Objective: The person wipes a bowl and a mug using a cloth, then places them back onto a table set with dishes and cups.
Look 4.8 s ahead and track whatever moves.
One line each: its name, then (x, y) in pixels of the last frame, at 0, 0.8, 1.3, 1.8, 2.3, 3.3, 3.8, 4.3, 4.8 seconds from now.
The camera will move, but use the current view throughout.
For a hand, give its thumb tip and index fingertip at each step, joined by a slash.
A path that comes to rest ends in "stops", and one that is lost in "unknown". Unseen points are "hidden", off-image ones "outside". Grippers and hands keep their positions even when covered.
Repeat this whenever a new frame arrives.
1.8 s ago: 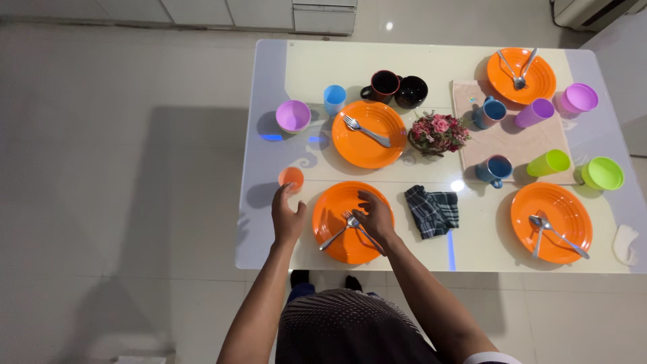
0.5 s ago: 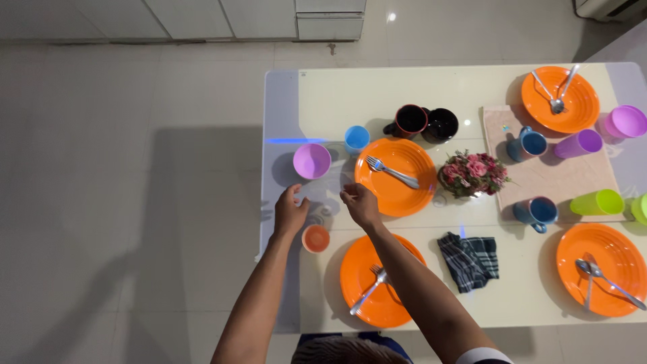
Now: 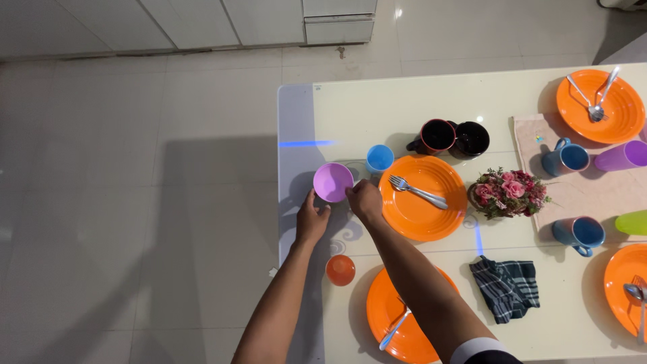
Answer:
purple plastic bowl: (333, 182) (348, 187) (429, 246) (498, 292) (488, 283) hidden hidden hidden (642, 322)
dark plaid cloth: (505, 287) (505, 287) (505, 287) (505, 287) (502, 279) (537, 298) (636, 326) outside (624, 307)
left hand: (329, 207)/(312, 188) (339, 211)/(321, 184) (419, 277)/(422, 254) (512, 322)/(498, 314) (496, 309)/(479, 300) (520, 305)/(524, 292) (569, 315)/(579, 303) (604, 315)/(611, 303) outside
right hand: (346, 187)/(355, 191) (364, 199)/(364, 207) (451, 250)/(450, 261) (530, 282)/(522, 288) (517, 291)/(521, 285) (570, 312)/(571, 295) (635, 347)/(646, 335) outside outside

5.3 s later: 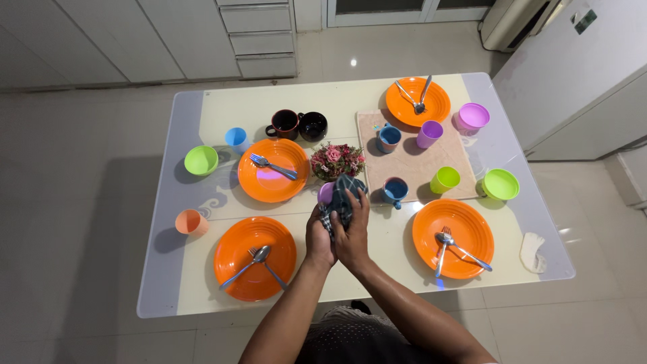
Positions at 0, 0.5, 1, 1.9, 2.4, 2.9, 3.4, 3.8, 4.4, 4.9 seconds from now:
purple plastic bowl: (329, 196) (339, 206) (340, 212) (342, 222) (329, 198) (339, 210) (340, 211) (340, 212) (327, 197) hidden
dark plaid cloth: (345, 202) (349, 209) (340, 203) (348, 204) (345, 200) (354, 207) (339, 204) (355, 211) (343, 203) (343, 208)
left hand: (324, 207)/(334, 196) (338, 213)/(343, 220) (336, 223)/(343, 206) (345, 231)/(351, 221) (323, 206)/(330, 194) (326, 211)/(337, 203) (335, 227)/(342, 224) (334, 220)/(343, 208) (319, 210)/(324, 194) (340, 218)/(346, 210)
right hand: (334, 214)/(347, 193) (350, 183)/(346, 192) (337, 201)/(340, 186) (344, 194)/(345, 195) (344, 202)/(354, 186) (356, 188)/(350, 194) (333, 205)/(339, 190) (359, 189)/(353, 195) (337, 205)/(345, 189) (337, 204)/(341, 194)

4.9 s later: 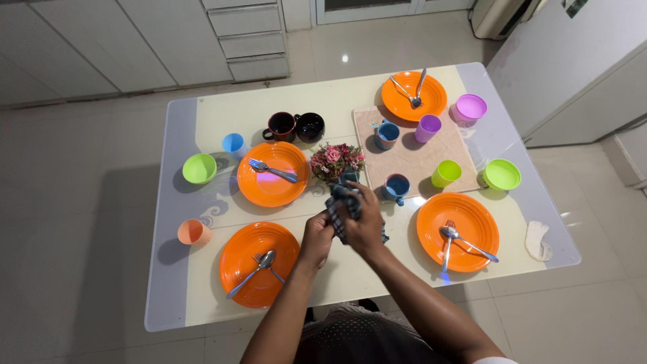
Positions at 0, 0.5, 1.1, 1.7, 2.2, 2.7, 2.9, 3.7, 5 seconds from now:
purple plastic bowl: hidden hidden (345, 215) (345, 217) (345, 214) (364, 223) (361, 222) (350, 215) (345, 225)
dark plaid cloth: (346, 208) (355, 208) (375, 188) (357, 217) (367, 204) (374, 212) (366, 211) (357, 193) (352, 214)
left hand: (342, 218)/(348, 210) (343, 219)/(351, 210) (331, 217)/(337, 205) (328, 217)/(338, 206) (325, 216)/(334, 205) (356, 228)/(360, 215) (355, 225)/(361, 217) (345, 214)/(350, 203) (340, 224)/(347, 213)
right hand: (340, 205)/(343, 194) (356, 193)/(353, 198) (370, 189)/(385, 169) (363, 196)/(350, 193) (367, 209)/(368, 199) (371, 202)/(368, 198) (365, 231)/(362, 213) (357, 201)/(355, 187) (352, 202)/(347, 196)

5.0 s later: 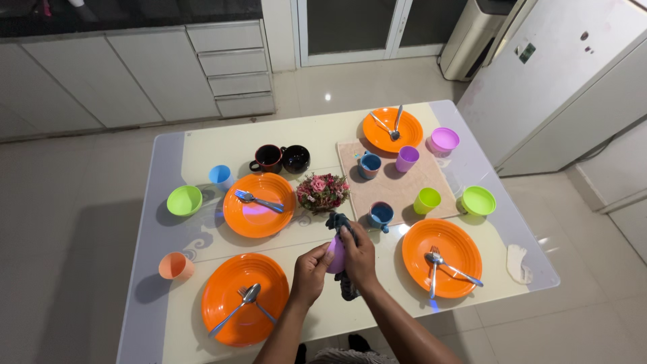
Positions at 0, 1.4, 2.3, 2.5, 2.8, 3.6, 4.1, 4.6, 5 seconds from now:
purple plastic bowl: (337, 254) (329, 228) (327, 228) (325, 220) (325, 214) (317, 224) (324, 238) (294, 227) (301, 261)
dark plaid cloth: (344, 243) (352, 222) (349, 225) (348, 228) (345, 222) (335, 227) (337, 258) (312, 244) (302, 235)
left hand: (331, 253)/(339, 242) (313, 234)/(323, 223) (310, 229)/(321, 220) (313, 227)/(320, 218) (315, 229)/(330, 219) (302, 232)/(316, 224) (299, 235)/(310, 228) (285, 242)/(297, 230) (298, 262)/(308, 248)
right hand: (343, 230)/(338, 225) (345, 242)/(350, 219) (345, 245)/(344, 222) (335, 256)/(328, 232) (329, 245)/(324, 226) (326, 254)/(320, 238) (351, 215)/(343, 221) (290, 264)/(285, 244) (303, 235)/(301, 225)

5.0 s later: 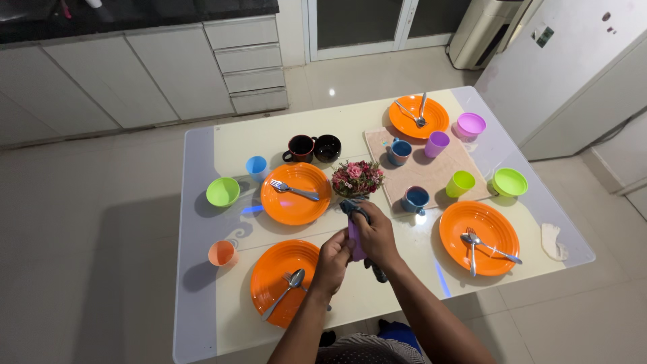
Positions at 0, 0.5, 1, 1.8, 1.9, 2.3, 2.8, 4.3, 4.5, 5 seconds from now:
purple plastic bowl: (355, 241) (350, 253) (366, 248) (392, 246) (394, 241) (390, 226) (380, 237) (366, 202) (375, 215) (376, 218)
dark plaid cloth: (356, 214) (357, 221) (371, 222) (394, 214) (394, 213) (402, 247) (384, 215) (406, 207) (400, 203) (407, 209)
left hand: (353, 241)/(360, 227) (350, 244)/(354, 234) (361, 234)/(369, 228) (388, 231)/(395, 229) (388, 232)/(395, 228) (369, 225)/(378, 218) (374, 222)/(379, 221) (362, 221)/(366, 209) (359, 223)/(366, 215) (367, 231)/(372, 221)
right hand: (357, 214)/(353, 205) (355, 241)/(350, 228) (375, 227)/(372, 209) (399, 225)/(392, 214) (402, 216)/(392, 208) (407, 202)/(397, 199) (387, 217)/(385, 208) (384, 229)/(381, 208) (401, 214)/(400, 195) (381, 228)/(377, 218)

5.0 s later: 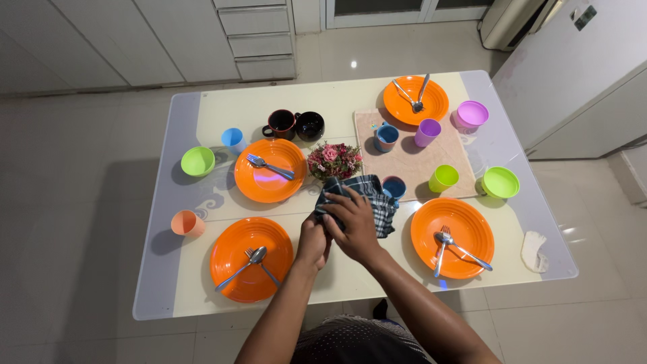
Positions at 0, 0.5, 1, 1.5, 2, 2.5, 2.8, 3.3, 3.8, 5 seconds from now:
purple plastic bowl: (334, 206) (334, 209) (335, 210) (336, 212) (325, 187) (336, 227) (338, 218) (342, 203) (331, 200) (333, 202)
dark plaid cloth: (358, 202) (349, 203) (350, 202) (351, 230) (352, 203) (340, 198) (349, 201) (354, 223) (346, 214) (350, 213)
left hand: (325, 218)/(332, 208) (313, 207)/(320, 200) (326, 218)/(331, 207) (311, 212)/(319, 208) (321, 214)/(326, 206) (332, 216)/(343, 213) (331, 217)/(340, 220) (323, 210)/(332, 204) (313, 206)/(323, 200) (316, 210)/(326, 201)
right hand: (327, 219)/(325, 208) (355, 204)/(353, 188) (333, 214)/(327, 200) (370, 196)/(354, 194) (330, 217)/(323, 198) (341, 200)/(340, 191) (333, 212)/(333, 201) (375, 191)/(359, 189) (352, 204)/(355, 186) (356, 207)/(357, 191)

